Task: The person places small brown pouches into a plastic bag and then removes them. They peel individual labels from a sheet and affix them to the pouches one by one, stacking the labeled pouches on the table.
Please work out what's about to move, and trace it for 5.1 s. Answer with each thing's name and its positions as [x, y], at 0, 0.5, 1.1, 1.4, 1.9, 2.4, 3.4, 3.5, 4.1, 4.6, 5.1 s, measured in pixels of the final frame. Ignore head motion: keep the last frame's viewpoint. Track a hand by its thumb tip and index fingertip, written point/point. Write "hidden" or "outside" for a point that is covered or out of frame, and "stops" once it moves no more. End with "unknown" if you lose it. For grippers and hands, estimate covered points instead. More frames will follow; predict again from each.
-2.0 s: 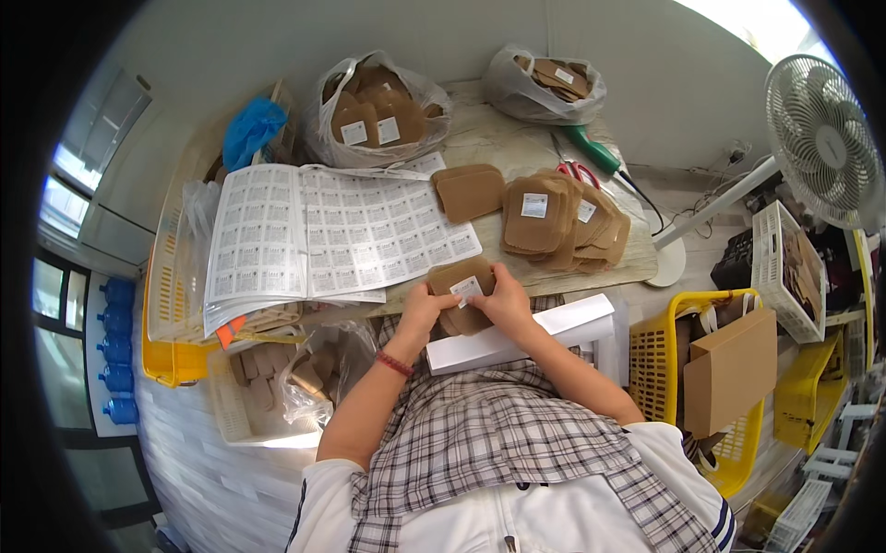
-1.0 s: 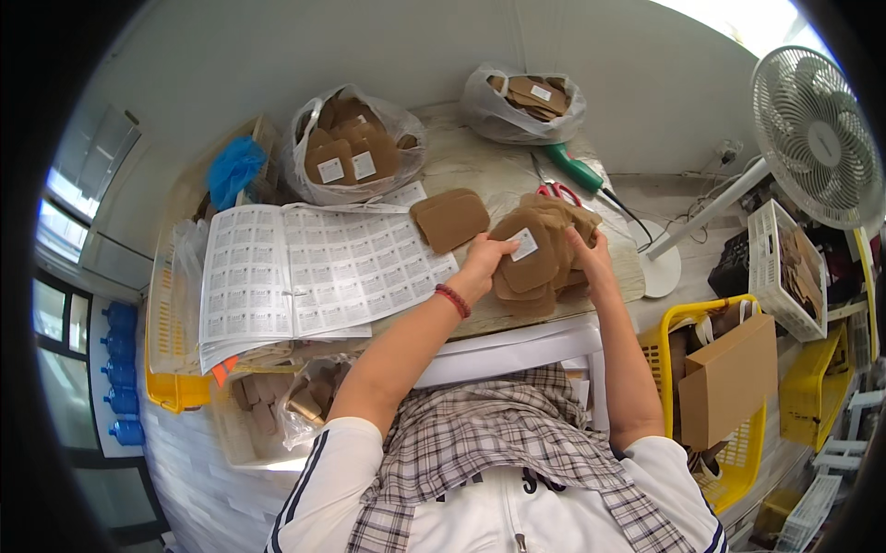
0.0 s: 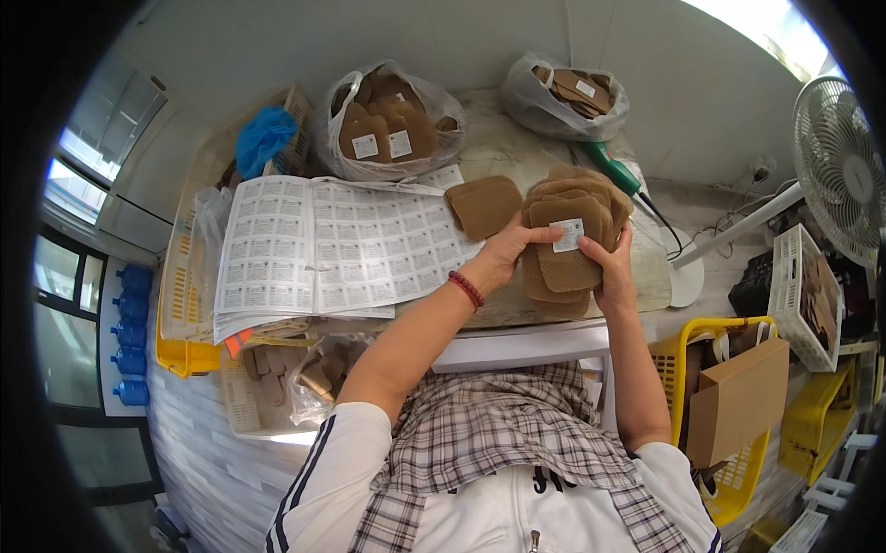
small stack of labeled brown pouches: [568, 245] [429, 135] [379, 115] [374, 117] [377, 130] [400, 98] hidden hidden hidden hidden hidden
large pile of labeled brown pouches: [576, 232] [437, 126] [374, 112] [371, 112] [377, 121] [396, 108] [381, 100] [380, 100] hidden hidden hidden
translucent plastic bag of pouches: [388, 126] [388, 126] [407, 136] [406, 134] [399, 128] [373, 123] [378, 116] [377, 116] [434, 161] [433, 160] [440, 169]
left hand: [558, 230]/[551, 209] [411, 121]/[419, 110] [361, 103]/[361, 96] [357, 103]/[358, 98] [363, 116]/[365, 104] [391, 82]/[389, 82] [335, 33]/[354, 34] [336, 27]/[354, 30] [403, 21]/[417, 39] [350, 110]/[360, 104] [401, 83]/[422, 101]
right hand: [582, 240]/[612, 209] [439, 120]/[456, 95] [447, 142]/[446, 131] [446, 138]/[453, 135] [447, 82]/[449, 86] [422, 80]/[422, 72] [402, 49]/[390, 46] [399, 43]/[388, 41] [391, 58]/[408, 61] [491, 88]/[481, 85] [429, 78]/[423, 84]

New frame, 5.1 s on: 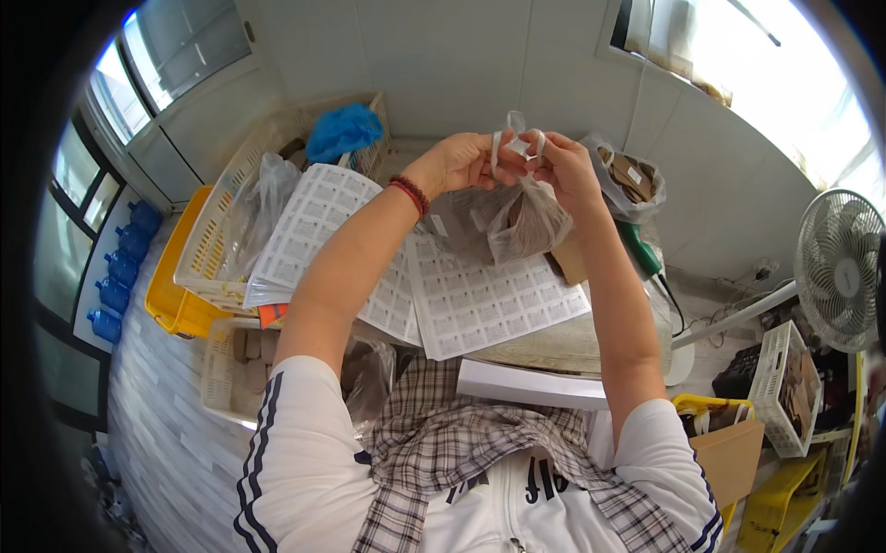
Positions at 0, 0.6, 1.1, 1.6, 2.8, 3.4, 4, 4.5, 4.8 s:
translucent plastic bag of pouches: [504, 214] [487, 193] [574, 155] [754, 364] outside hidden hidden hidden hidden
folded white backing paper: [533, 386] [533, 386] [533, 386] [558, 391] [526, 359] [591, 392] [684, 388] [604, 434] [604, 434]
left hand: [510, 131]/[519, 152] [454, 145]/[455, 142] [466, 190]/[479, 180] [479, 404]/[510, 370] [450, 371]/[462, 350] [499, 381]/[512, 377] [545, 393]/[559, 369] [482, 354]/[485, 328] [482, 352]/[488, 330]
right hand: [533, 136]/[523, 138] [549, 140]/[543, 141] [639, 49]/[633, 48] [876, 367]/[873, 355] outside outside [661, 400]/[667, 393] [640, 415]/[649, 401] [602, 270]/[589, 233]

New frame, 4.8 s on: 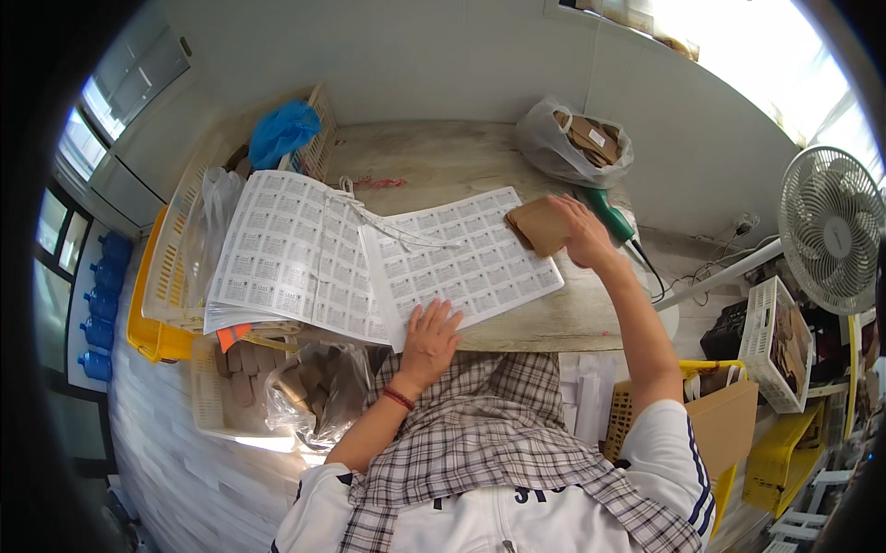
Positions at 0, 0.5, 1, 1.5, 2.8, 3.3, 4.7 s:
small stack of plain brown pouches: [540, 225] [552, 228] [521, 272] [489, 294] [516, 291] [522, 292] [518, 298]
stack of white label sheets: [461, 265] [463, 264] [465, 212] stops
single white label sheet: [461, 265] [463, 264] [465, 212] stops
left hand: [457, 338]/[460, 314] [461, 340]/[465, 315] [445, 270]/[453, 247] [475, 315]/[469, 281] [336, 455]/[335, 455] [348, 420]/[344, 432] [374, 423]/[369, 419]
right hand: [573, 240]/[555, 203] [556, 233]/[553, 207] [524, 287]/[545, 261] [474, 311]/[514, 263] [529, 276]/[542, 265] [535, 278]/[549, 267] [527, 284]/[540, 272]

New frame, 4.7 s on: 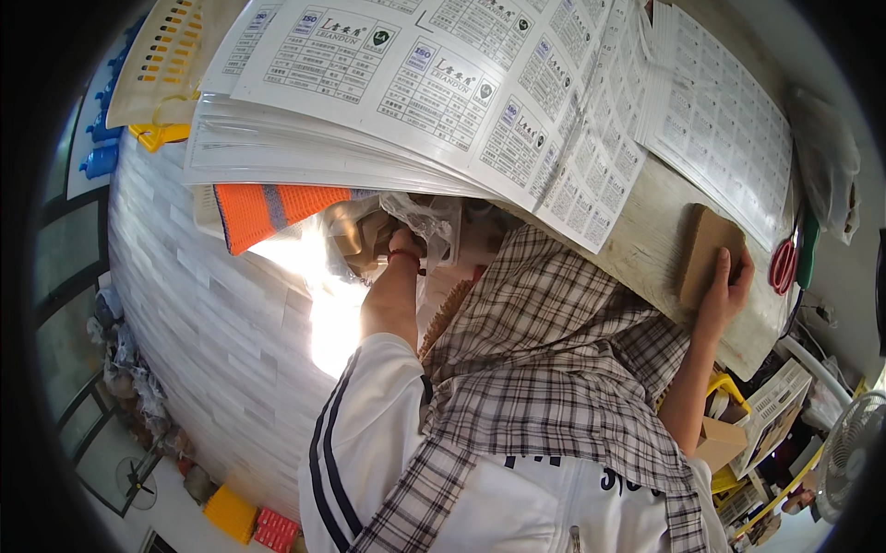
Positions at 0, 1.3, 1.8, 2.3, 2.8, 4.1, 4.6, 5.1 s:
small stack of plain brown pouches: [710, 257] [703, 231] [700, 233] [719, 234] stops
bunch of plain brown pouches: hidden [378, 267] [335, 280] [628, 274] [667, 269] [684, 268] [684, 268] [685, 286]
left hand: [419, 237]/[413, 229] [352, 256]/[364, 251] [300, 308]/[305, 282] [628, 279]/[631, 245] [636, 263]/[642, 201] [589, 295]/[597, 261] [625, 369]/[625, 390] [672, 284]/[683, 279]
right hand: [726, 252]/[737, 245] [719, 228]/[732, 222] [729, 242]/[743, 234] [685, 291]/[704, 259] [735, 294]/[734, 291] [621, 329]/[633, 320] [668, 378]/[703, 351] [690, 336]/[696, 316]

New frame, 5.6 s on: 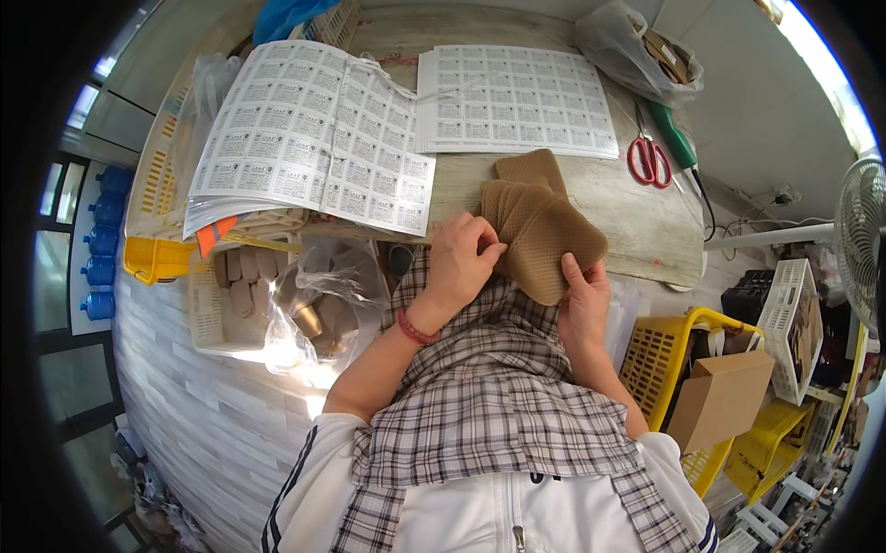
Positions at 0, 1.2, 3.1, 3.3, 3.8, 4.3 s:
bunch of plain brown pouches: [543, 235] [573, 227] [553, 219] stops
left hand: [498, 247]/[489, 243] [499, 240]/[498, 201] [507, 196]/[491, 169] [523, 199]/[503, 165] [535, 208]/[523, 171] [469, 162]/[458, 132]
right hand: [570, 254]/[571, 241] [608, 232]/[621, 210] [595, 208]/[606, 197] [609, 207]/[607, 190] [582, 205]/[576, 188] [591, 142]/[618, 133]

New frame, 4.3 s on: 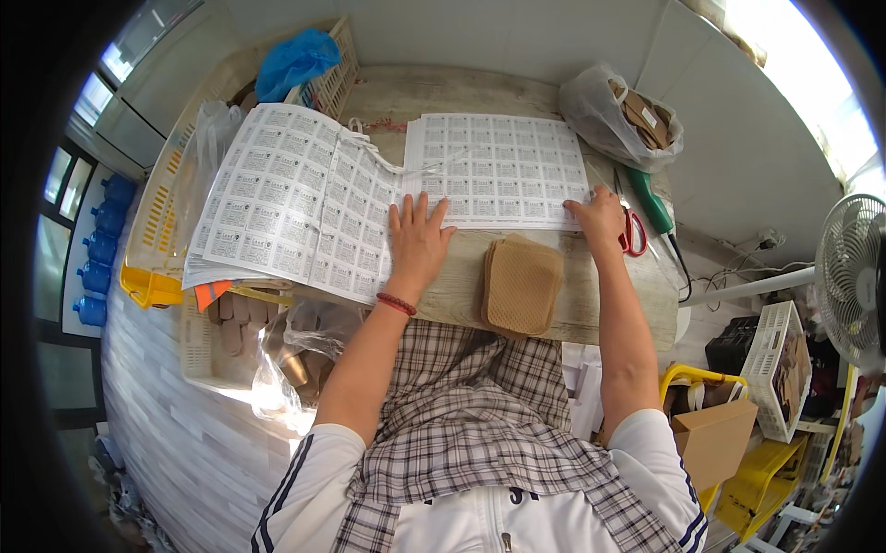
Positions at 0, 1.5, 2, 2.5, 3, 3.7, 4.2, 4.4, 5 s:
stack of white label sheets: [496, 171] [496, 206] stops
single white label sheet: [498, 171] [496, 170] [498, 169] [502, 166] [498, 142] [463, 308] [406, 346] [411, 357] [427, 382]
left hand: [451, 228]/[442, 199] [451, 225]/[433, 205] [451, 222]/[433, 205] [450, 224]/[431, 202] [420, 210]/[399, 179] [346, 299]/[352, 264] [281, 330]/[266, 294] [276, 324]/[252, 285] [295, 348]/[291, 325]
right hand: [568, 206]/[595, 196] [573, 197]/[593, 192] [581, 193]/[593, 190] [592, 170]/[600, 172] [596, 161]/[590, 162] [563, 373]/[562, 353] [562, 315]/[559, 305] [558, 332]/[570, 297] [566, 363]/[571, 348]

